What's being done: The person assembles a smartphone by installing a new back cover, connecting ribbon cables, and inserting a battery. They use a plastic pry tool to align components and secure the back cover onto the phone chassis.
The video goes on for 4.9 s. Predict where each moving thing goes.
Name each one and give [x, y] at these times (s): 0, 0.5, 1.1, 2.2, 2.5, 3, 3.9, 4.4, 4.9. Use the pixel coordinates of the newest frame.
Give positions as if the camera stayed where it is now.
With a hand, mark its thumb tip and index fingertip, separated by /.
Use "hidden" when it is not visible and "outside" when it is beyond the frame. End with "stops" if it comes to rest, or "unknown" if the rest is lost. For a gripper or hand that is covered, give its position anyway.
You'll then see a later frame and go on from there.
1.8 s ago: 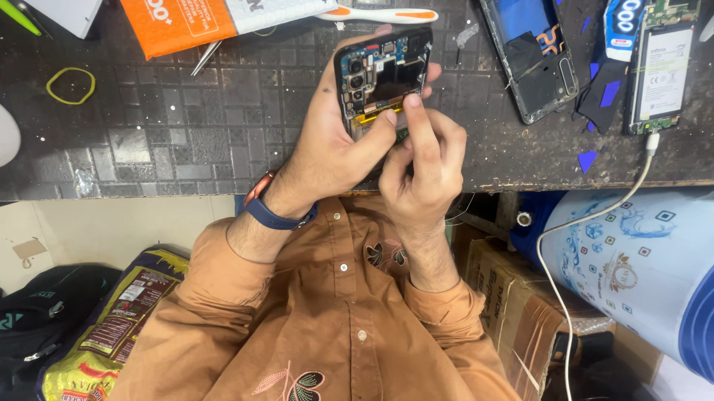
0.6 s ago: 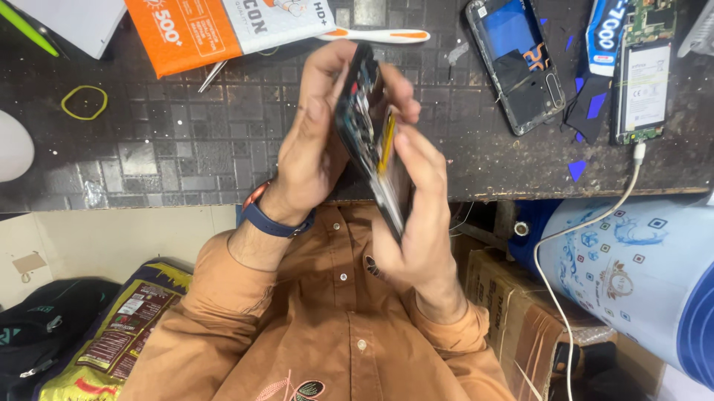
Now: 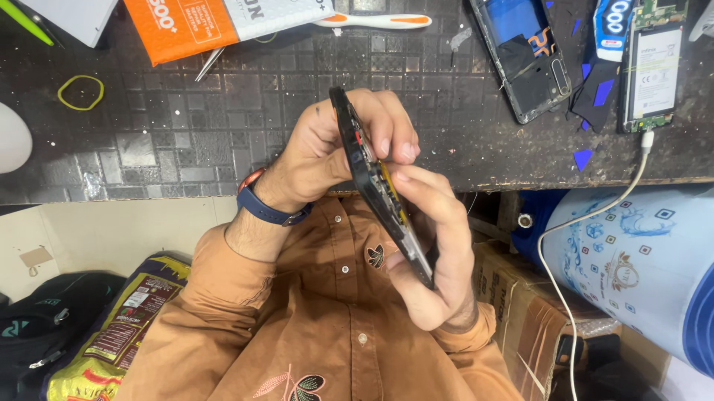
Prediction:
open smartphone with exposed battery and circuit board: [382, 189] [396, 162] [391, 151] [339, 102] [342, 99] [344, 95] [344, 94] [345, 93] [340, 86]
black phone midframe with orange ribbon cable: [522, 50] [522, 50] [522, 50] [522, 50] [522, 50] [520, 46] outside outside outside
left hand: [357, 160]/[375, 159] [365, 144]/[395, 126] [359, 131]/[398, 122] [357, 94]/[391, 69] [363, 100]/[396, 69] [361, 94]/[393, 67] [358, 93]/[397, 58] [347, 78]/[400, 58] [335, 78]/[395, 42]
right hand: [407, 257]/[405, 185] [404, 243]/[408, 166] [398, 233]/[403, 151] [328, 198]/[369, 120] [436, 153]/[482, 110] [500, 113]/[569, 69] [563, 82]/[660, 35] [569, 58]/[649, 13] [671, 44]/outside

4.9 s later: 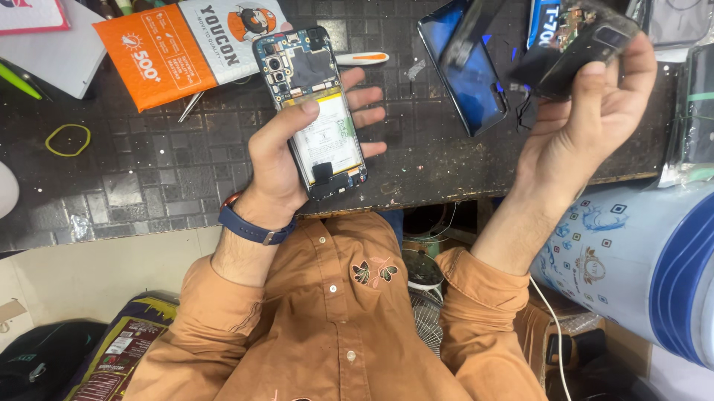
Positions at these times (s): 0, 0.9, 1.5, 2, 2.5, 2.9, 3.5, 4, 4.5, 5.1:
open smartphone with exposed battery and circuit board: [312, 113] [286, 105] [286, 106] [317, 113] [305, 102] [285, 101] [287, 105] [314, 113] [308, 115] [308, 114]
black phone midframe with orange ribbon cable: [535, 28] [381, 118] [427, 120] [392, 158] [358, 149] [338, 130] [341, 125] [330, 90] [319, 94] [313, 94]
left hand: [307, 105]/[359, 72] [296, 117]/[327, 52] [282, 104]/[326, 56] [342, 146]/[356, 93] [355, 176]/[358, 95] [330, 156]/[333, 71] [343, 158]/[335, 64] [293, 92]/[342, 72] [257, 86]/[333, 73] [265, 84]/[334, 67]
right hand: [588, 61]/[625, 36] [430, 98]/[443, 64] [482, 63]/[502, 33] [378, 76]/[374, 51] [348, 80]/[337, 65] [341, 172]/[369, 129] [351, 156]/[355, 138] [339, 107]/[348, 93] [327, 114]/[334, 99] [327, 117]/[330, 99]

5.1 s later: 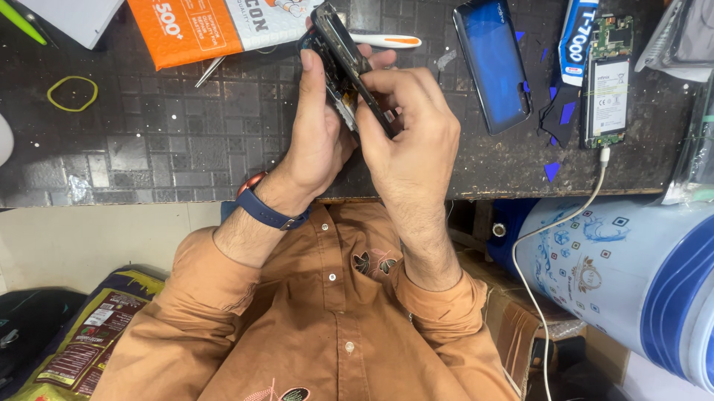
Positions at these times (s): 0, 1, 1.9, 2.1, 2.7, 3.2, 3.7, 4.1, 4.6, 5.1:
open smartphone with exposed battery and circuit board: [338, 95] [360, 165] [364, 183] [364, 179] [364, 186] [364, 188] [364, 186] [363, 187] [360, 190] [357, 183]
black phone midframe with orange ribbon cable: [355, 72] [385, 145] [388, 152] [394, 147] [380, 154] [382, 157] [380, 155] [378, 158] [378, 168] [375, 159]
left hand: [300, 57]/[370, 48] [322, 134]/[393, 115] [325, 147]/[379, 126] [322, 144]/[377, 123] [328, 150]/[393, 139] [325, 151]/[392, 139] [326, 152]/[386, 139] [326, 153]/[393, 143] [319, 154]/[379, 141] [314, 154]/[384, 140]
right hand: [362, 99]/[368, 81] [385, 173]/[392, 158] [387, 171]/[393, 159] [396, 166]/[406, 154] [382, 179]/[390, 168] [380, 181]/[386, 169] [381, 179]/[390, 168] [380, 185]/[385, 172] [381, 200]/[380, 186] [376, 196]/[376, 179]

